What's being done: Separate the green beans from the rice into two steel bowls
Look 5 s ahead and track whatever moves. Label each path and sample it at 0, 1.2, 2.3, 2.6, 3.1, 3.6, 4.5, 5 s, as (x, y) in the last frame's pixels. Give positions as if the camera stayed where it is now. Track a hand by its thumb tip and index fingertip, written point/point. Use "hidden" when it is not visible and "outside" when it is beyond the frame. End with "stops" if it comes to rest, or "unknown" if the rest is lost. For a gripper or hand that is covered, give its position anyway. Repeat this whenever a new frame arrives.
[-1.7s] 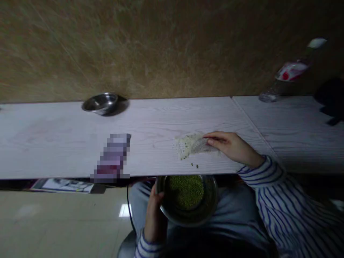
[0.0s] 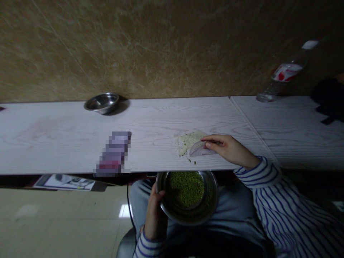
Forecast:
clear plastic protractor: (201, 149) (197, 151) (197, 150) (194, 149) (192, 150) (191, 149) (192, 152) (195, 155)
right hand: (205, 144)/(196, 142) (201, 147)/(194, 144) (200, 146)/(193, 143) (198, 146)/(190, 143) (196, 147)/(189, 143) (194, 145)/(186, 143) (194, 147)/(186, 145) (196, 150)/(189, 148)

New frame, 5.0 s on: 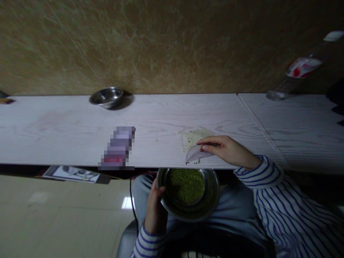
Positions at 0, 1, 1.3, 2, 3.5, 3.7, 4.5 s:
steel bowl of green beans: (189, 193) (188, 193) (188, 193) (190, 193) (187, 199) (190, 199) (200, 199)
clear plastic protractor: (199, 153) (196, 152) (198, 145) (208, 146) (202, 158) (210, 159) (242, 148)
left hand: (164, 183)/(166, 169) (162, 183)/(164, 169) (162, 184)/(165, 169) (164, 184)/(167, 170) (163, 193)/(165, 177) unknown
right hand: (200, 147)/(193, 146) (197, 147)/(189, 146) (201, 141)/(193, 138) (212, 143)/(204, 140) (209, 157)/(202, 151) (217, 158)/(211, 151) (247, 148)/(246, 143)

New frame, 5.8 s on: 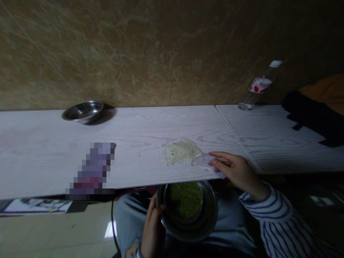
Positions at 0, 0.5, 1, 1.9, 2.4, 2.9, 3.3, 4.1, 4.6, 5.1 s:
steel bowl of green beans: (188, 209) (188, 210) (188, 210) (184, 209) stops
clear plastic protractor: (206, 161) (206, 168) (197, 168) (190, 154) (182, 149) (179, 148) (178, 150) (181, 152) (180, 156) (185, 162)
left hand: (162, 202)/(163, 187) (162, 203)/(164, 189) (162, 203)/(164, 189) (157, 202)/(159, 189) (156, 203)/(158, 189) stops
right hand: (212, 160)/(207, 155) (212, 167)/(207, 161) (202, 166)/(196, 161) (193, 153)/(188, 148) (185, 148)/(180, 143) (183, 145)/(177, 141) (181, 147)/(175, 144) (184, 148)/(178, 144) (183, 152)/(175, 149) (187, 158)/(180, 156)

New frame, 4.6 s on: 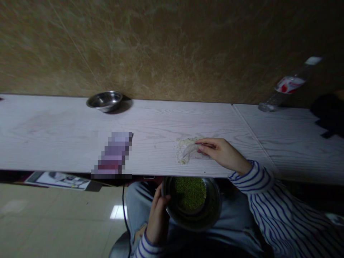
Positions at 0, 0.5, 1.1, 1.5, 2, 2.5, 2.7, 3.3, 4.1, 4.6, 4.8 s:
clear plastic protractor: (195, 151) (200, 158) (196, 159) (199, 154) (199, 158) (201, 157) (198, 156) (197, 159) stops
right hand: (198, 148)/(191, 144) (203, 154)/(196, 151) (199, 156)/(193, 153) (203, 151)/(197, 147) (203, 156)/(196, 152) (204, 155)/(197, 151) (203, 155)/(196, 150) (201, 156)/(194, 152) (201, 158)/(194, 155) stops

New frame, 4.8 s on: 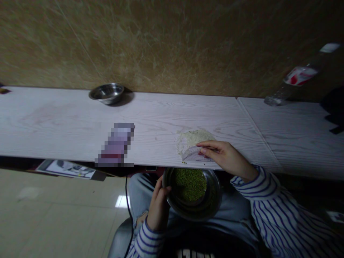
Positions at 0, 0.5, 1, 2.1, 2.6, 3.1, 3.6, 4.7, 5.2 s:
steel bowl of green beans: (192, 192) (192, 192) (191, 192) (189, 192) (189, 193) (188, 193) (185, 192) (192, 192) (183, 192)
clear plastic protractor: (195, 153) (192, 151) (190, 147) (191, 148) (191, 144) (192, 140) (185, 150) (200, 156) (187, 162)
left hand: (169, 184)/(169, 171) (169, 184)/(169, 171) (167, 185)/(168, 172) (166, 185)/(167, 171) (166, 185)/(166, 171) (165, 184)/(166, 171) (162, 184)/(163, 171) (169, 184)/(170, 170) (160, 187)/(161, 172)
right hand: (199, 150)/(192, 147) (197, 149)/(191, 145) (196, 144)/(189, 140) (196, 145)/(190, 142) (194, 143)/(189, 138) (196, 140)/(190, 134) (189, 147)/(182, 145) (204, 157)/(199, 151) (192, 160)/(185, 155)

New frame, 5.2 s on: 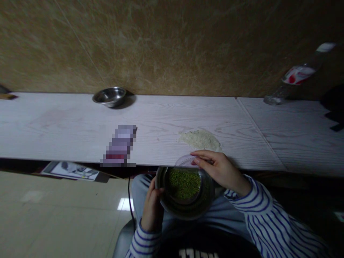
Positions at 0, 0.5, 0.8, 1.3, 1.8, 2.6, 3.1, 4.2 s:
steel bowl of green beans: (185, 191) (197, 202) (192, 195) (194, 188) (189, 186) (192, 187) stops
clear plastic protractor: (189, 161) (210, 154) (223, 152) (228, 140) (216, 136) (215, 137) (211, 138) (208, 146)
left hand: (163, 186)/(163, 172) (170, 193)/(172, 178) (169, 187)/(171, 175) (171, 180)/(172, 172) (168, 175)/(167, 167) stops
right hand: (193, 159)/(187, 155) (217, 153)/(213, 147) (226, 151)/(224, 145) (231, 138)/(227, 133) (227, 134)/(219, 131) (219, 136)/(213, 133) (217, 135)/(210, 132) (216, 144)/(208, 141)

